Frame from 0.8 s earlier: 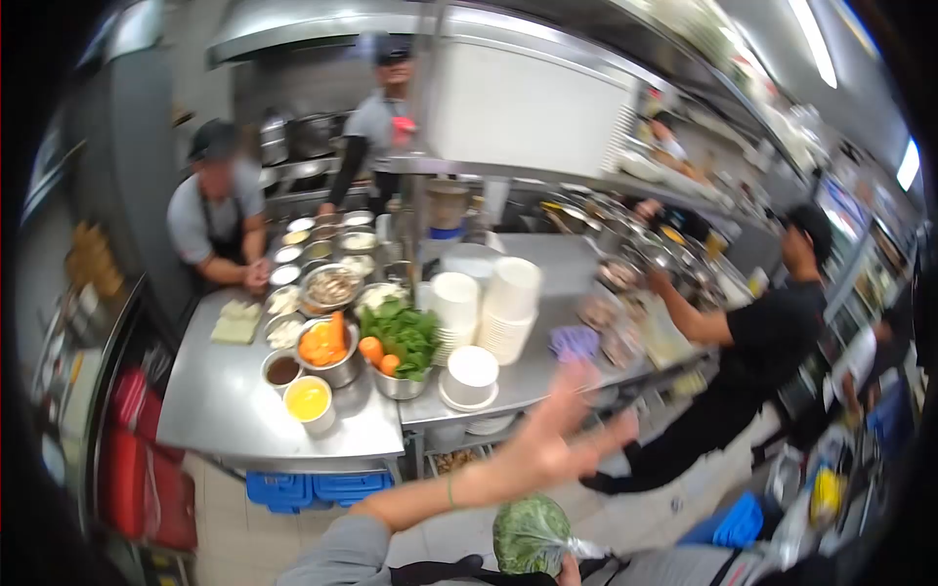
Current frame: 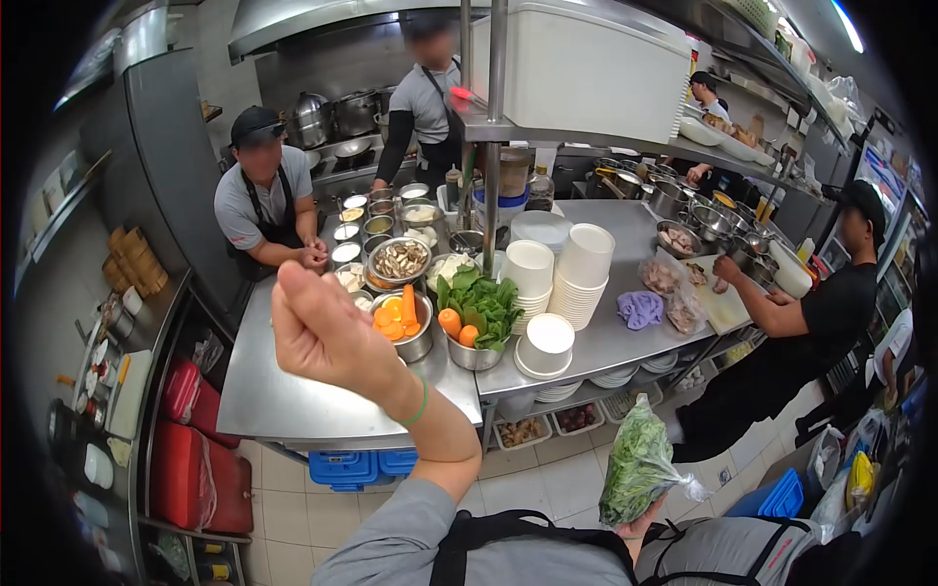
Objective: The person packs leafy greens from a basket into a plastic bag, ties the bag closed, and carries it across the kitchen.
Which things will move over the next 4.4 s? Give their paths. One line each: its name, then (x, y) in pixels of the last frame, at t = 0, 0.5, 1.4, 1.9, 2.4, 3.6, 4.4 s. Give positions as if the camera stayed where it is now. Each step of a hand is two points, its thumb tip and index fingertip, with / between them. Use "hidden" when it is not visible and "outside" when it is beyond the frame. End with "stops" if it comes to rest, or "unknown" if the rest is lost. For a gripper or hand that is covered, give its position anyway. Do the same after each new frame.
clear plastic bag of leafy greens: (639, 466) (646, 461) (701, 474) (723, 452) (820, 449) (859, 485) (867, 345)
left hand: (282, 267)/(335, 303) (261, 363)/(328, 389) (545, 316)/(573, 347) (693, 375)/(682, 377) (825, 432)/(826, 439) (894, 413)/(898, 414) (896, 313)/(896, 313)
right hand: (664, 492)/(650, 466) (670, 492)/(659, 467) (707, 501)/(697, 478) (737, 464)/(730, 456) (818, 464)/(817, 473) (862, 487)/(858, 485) (873, 350)/(863, 340)

